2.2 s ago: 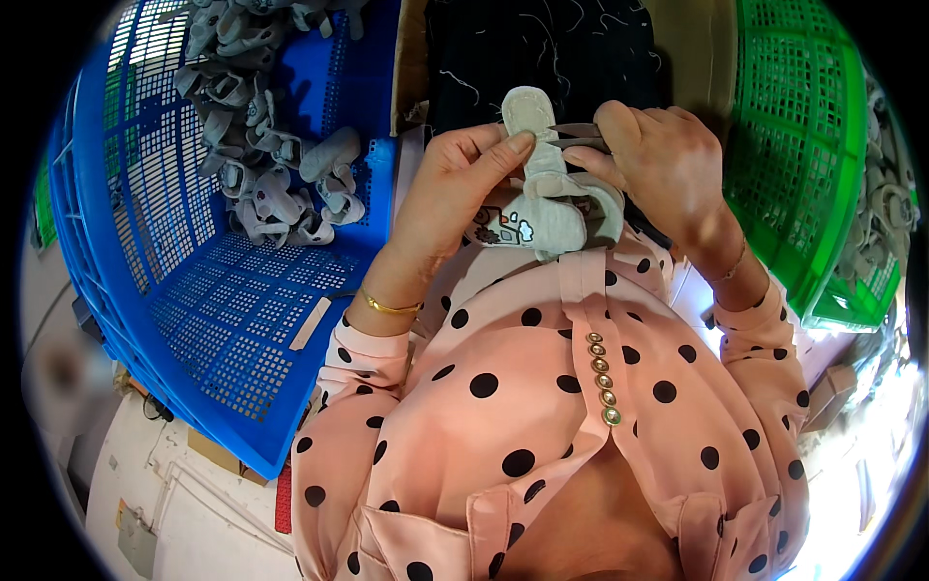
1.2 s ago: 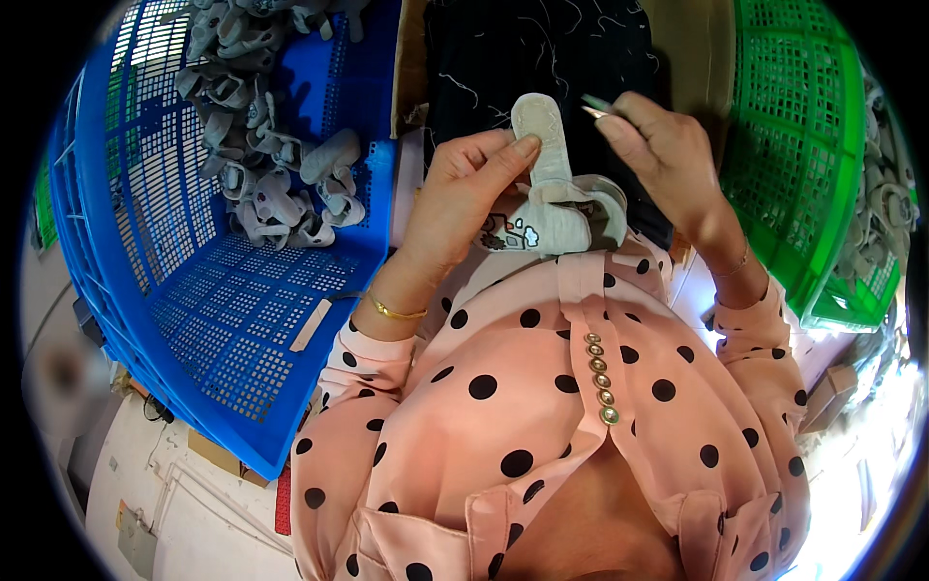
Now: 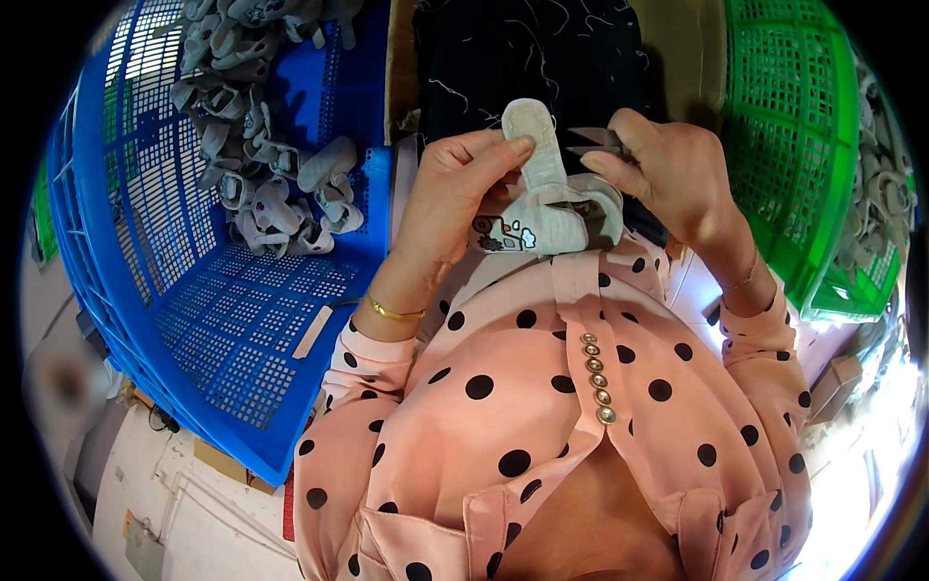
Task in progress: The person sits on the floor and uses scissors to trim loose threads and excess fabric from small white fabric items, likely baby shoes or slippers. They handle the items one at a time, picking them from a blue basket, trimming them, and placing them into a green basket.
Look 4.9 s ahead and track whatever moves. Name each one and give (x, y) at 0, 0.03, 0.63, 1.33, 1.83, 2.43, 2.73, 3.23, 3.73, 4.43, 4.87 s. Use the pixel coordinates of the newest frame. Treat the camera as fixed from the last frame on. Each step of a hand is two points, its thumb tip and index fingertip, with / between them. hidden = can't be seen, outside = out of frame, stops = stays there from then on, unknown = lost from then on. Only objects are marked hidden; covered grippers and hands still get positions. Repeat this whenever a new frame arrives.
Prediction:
white baby shoe upper with cartoon print: (546, 203) (546, 203) (549, 206) (566, 204) (570, 200) (567, 196) (569, 197) (566, 201) (569, 196) (570, 189) (571, 181)
small metal thread snips: (601, 142) (598, 144) (589, 148) (609, 127) (603, 129) (614, 110) (597, 129) (597, 137) (631, 126) (620, 121) (625, 106)
left hand: (523, 141)/(528, 165) (523, 141)/(529, 164) (530, 148)/(530, 173) (552, 154)/(567, 166) (550, 143)/(559, 132) (550, 143)/(556, 137) (551, 139)/(557, 133) (550, 156)/(557, 143) (551, 154)/(560, 139) (555, 130)/(560, 131) (555, 117)/(563, 108)
right hand: (584, 156)/(631, 148) (583, 160)/(631, 151) (574, 167)/(616, 155) (585, 129)/(599, 104) (565, 133)/(587, 135) (574, 123)/(610, 112) (579, 144)/(639, 133) (587, 148)/(641, 142) (589, 134)/(609, 132) (580, 125)/(607, 136) (584, 113)/(610, 122)

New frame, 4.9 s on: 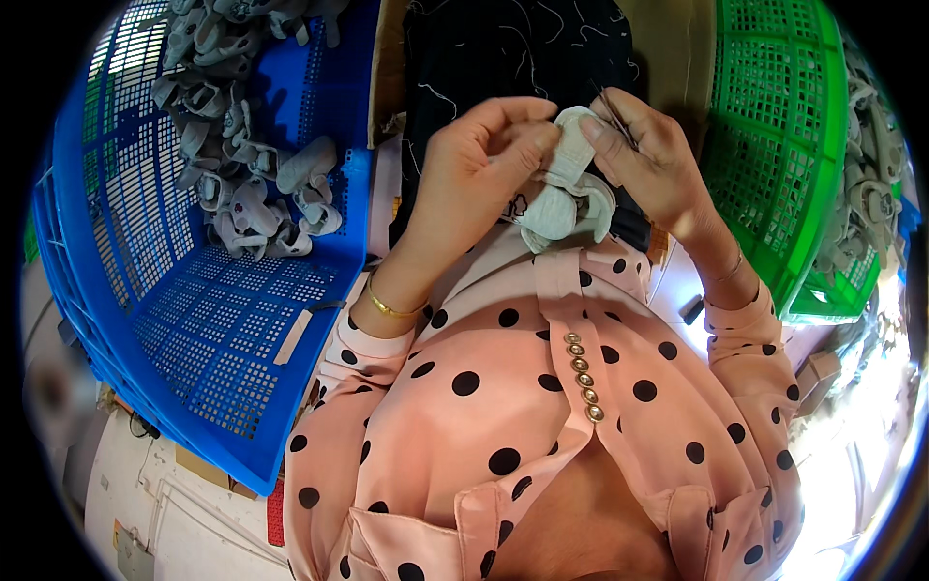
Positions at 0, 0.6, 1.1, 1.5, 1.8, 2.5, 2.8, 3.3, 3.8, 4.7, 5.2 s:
white baby shoe upper with cartoon print: (560, 193) (560, 195) (560, 197) (567, 205) (562, 198) (563, 205) (566, 207) (577, 196) (583, 149) (581, 167) (541, 132)
small metal thread snips: (618, 121) (609, 121) (607, 122) (597, 116) (614, 135) (608, 142) (606, 150) (633, 147) (688, 94) (708, 41) (692, 43)
left hand: (549, 129)/(555, 119) (564, 138)/(568, 129) (563, 141)/(568, 132) (579, 154)/(587, 149) (559, 148)/(566, 135) (568, 162)/(574, 152) (569, 168)/(578, 158) (563, 140)/(571, 127) (575, 122)/(573, 95) (598, 108)/(588, 88) (511, 39)/(521, 52)
right hand: (578, 126)/(602, 134) (594, 133)/(638, 118) (597, 136)/(639, 126) (584, 135)/(628, 118) (602, 154)/(654, 138) (596, 161)/(654, 146) (600, 164)/(646, 145) (598, 152)/(613, 161) (632, 83)/(641, 91) (636, 38)/(641, 68) (643, 22)/(651, 49)

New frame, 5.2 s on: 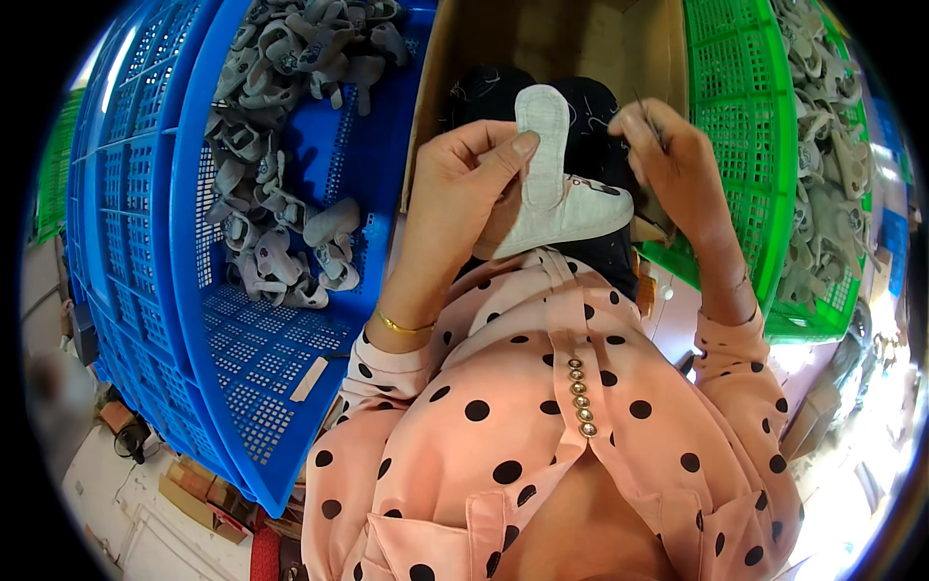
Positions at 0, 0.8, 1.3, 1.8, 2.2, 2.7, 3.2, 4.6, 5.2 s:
white baby shoe upper with cartoon print: (552, 200) (551, 181) (553, 175) (559, 230) (556, 242) (564, 256) (570, 255) (567, 261) (553, 270)
small metal thread snips: (653, 128) (591, 185) (637, 146) (634, 198) (631, 234) (624, 231) (631, 222) (602, 234) (567, 234)
left hand: (535, 136)/(539, 145) (514, 145)/(525, 152) (514, 192)/(524, 182) (543, 286)/(540, 247) (580, 282)/(584, 256) (548, 269)/(552, 243) (559, 237)/(553, 240) (540, 247)/(543, 228) (537, 234)/(535, 230)
right hand: (619, 117)/(626, 135) (586, 197)/(572, 155) (630, 140)/(625, 141) (603, 206)/(601, 184) (599, 237)/(598, 214) (595, 234)/(590, 217) (601, 227)/(620, 197) (583, 241)/(597, 237) (555, 247)/(561, 223)

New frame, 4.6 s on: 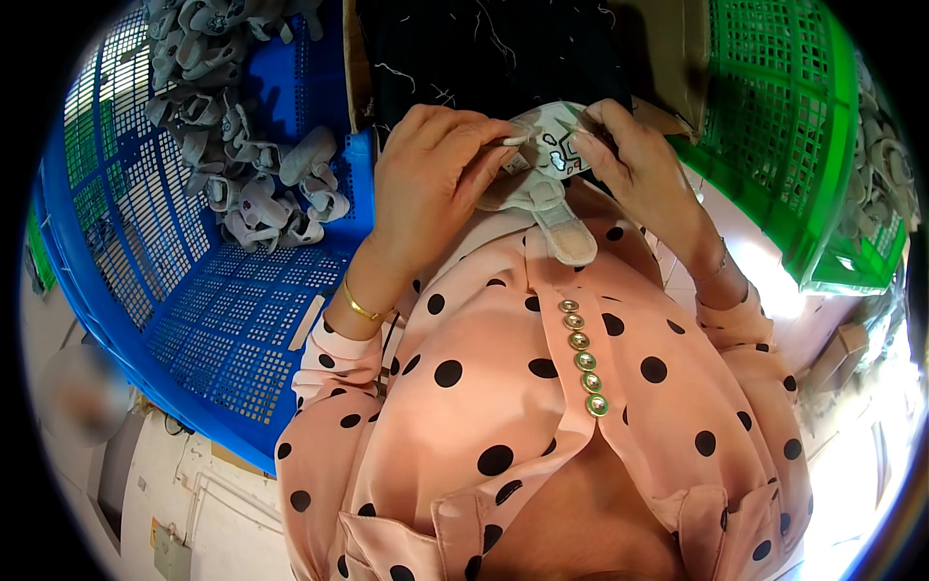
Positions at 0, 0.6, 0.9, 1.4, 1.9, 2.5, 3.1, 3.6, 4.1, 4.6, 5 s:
white baby shoe upper with cartoon print: (546, 168) (528, 182) (520, 179) (524, 175) (516, 182) stops
small metal thread snips: (595, 129) (543, 132) (535, 121) (568, 94) (543, 133) (539, 130) (549, 135) (590, 125) (542, 128) stops
left hand: (504, 154)/(503, 129) (497, 137)/(499, 131) (497, 130)/(499, 132) (492, 131)/(502, 131) (485, 134)/(498, 134) (479, 138)/(495, 139) (482, 140)/(501, 140) (476, 136)/(496, 139) stops
right hand: (567, 140)/(591, 133) (528, 151)/(531, 118) (529, 136)/(535, 118) (543, 118)/(576, 88) (530, 152)/(575, 136) (533, 143)/(577, 135) (528, 160)/(550, 142) (568, 145)/(611, 124) (534, 145)/(579, 120) (531, 140)/(576, 119) (528, 144)/(571, 119)

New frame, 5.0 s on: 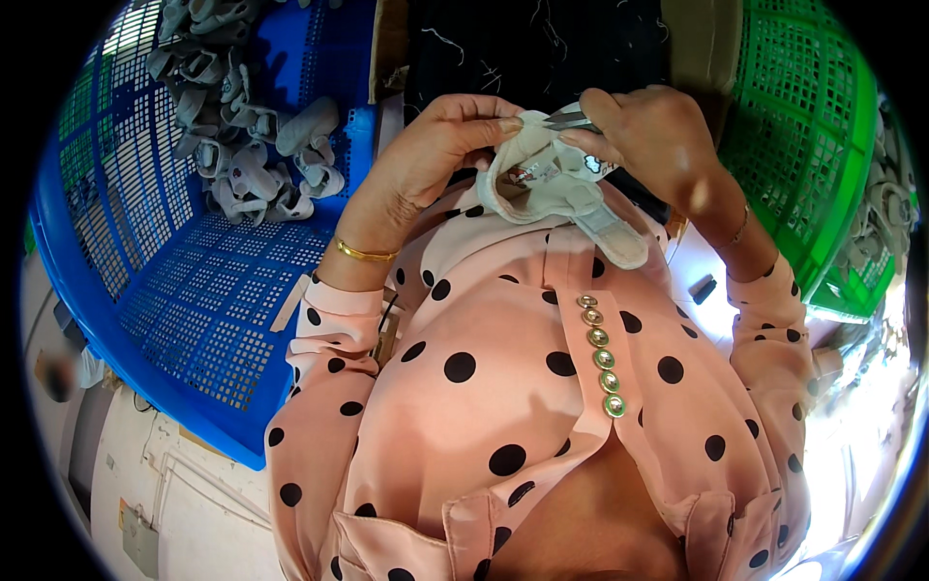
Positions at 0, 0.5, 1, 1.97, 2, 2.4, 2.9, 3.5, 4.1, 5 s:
small metal thread snips: (576, 121) (575, 119) (589, 117) (585, 125) (585, 125) (575, 123) (566, 98) (604, 137) (606, 125) (582, 129)
left hand: (514, 123)/(531, 123) (516, 125)/(533, 125) (524, 127)/(540, 131) (521, 126)/(539, 129) (521, 126)/(540, 130) (524, 127)/(540, 132) (526, 130)/(540, 131) (541, 129)/(549, 124) (539, 124)/(545, 106) (521, 120)/(531, 126)
right hand: (566, 138)/(610, 120) (567, 137)/(611, 122) (563, 136)/(576, 100) (573, 142)/(624, 136) (573, 141)/(623, 136) (567, 137)/(614, 129) (564, 115)/(579, 91) (581, 150)/(623, 137) (574, 136)/(616, 131) (558, 146)/(607, 133)

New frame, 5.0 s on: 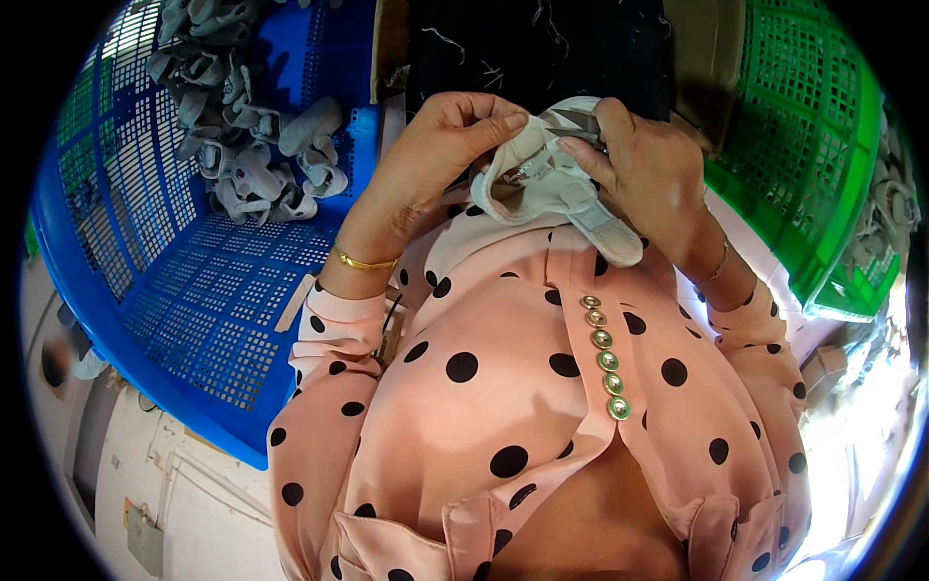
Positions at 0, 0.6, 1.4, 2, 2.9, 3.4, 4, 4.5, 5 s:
small metal thread snips: (585, 128) (606, 96) (592, 126) (578, 136) (559, 115) (552, 114) (575, 100) (598, 87) (582, 113)
left hand: (524, 119)/(534, 125) (519, 123)/(533, 129) (528, 129)/(528, 134) (509, 119)/(502, 107) (520, 133)/(519, 122) (518, 133)/(515, 125) (520, 133)/(518, 120) (475, 116)/(455, 80) (514, 128)/(518, 93)
right hand: (561, 145)/(611, 132) (570, 117)/(605, 114) (576, 146)/(613, 119) (584, 149)/(614, 132) (603, 145)/(595, 114) (603, 138)/(598, 130) (605, 130)/(596, 134) (576, 103)/(608, 114) (556, 127)/(581, 120)

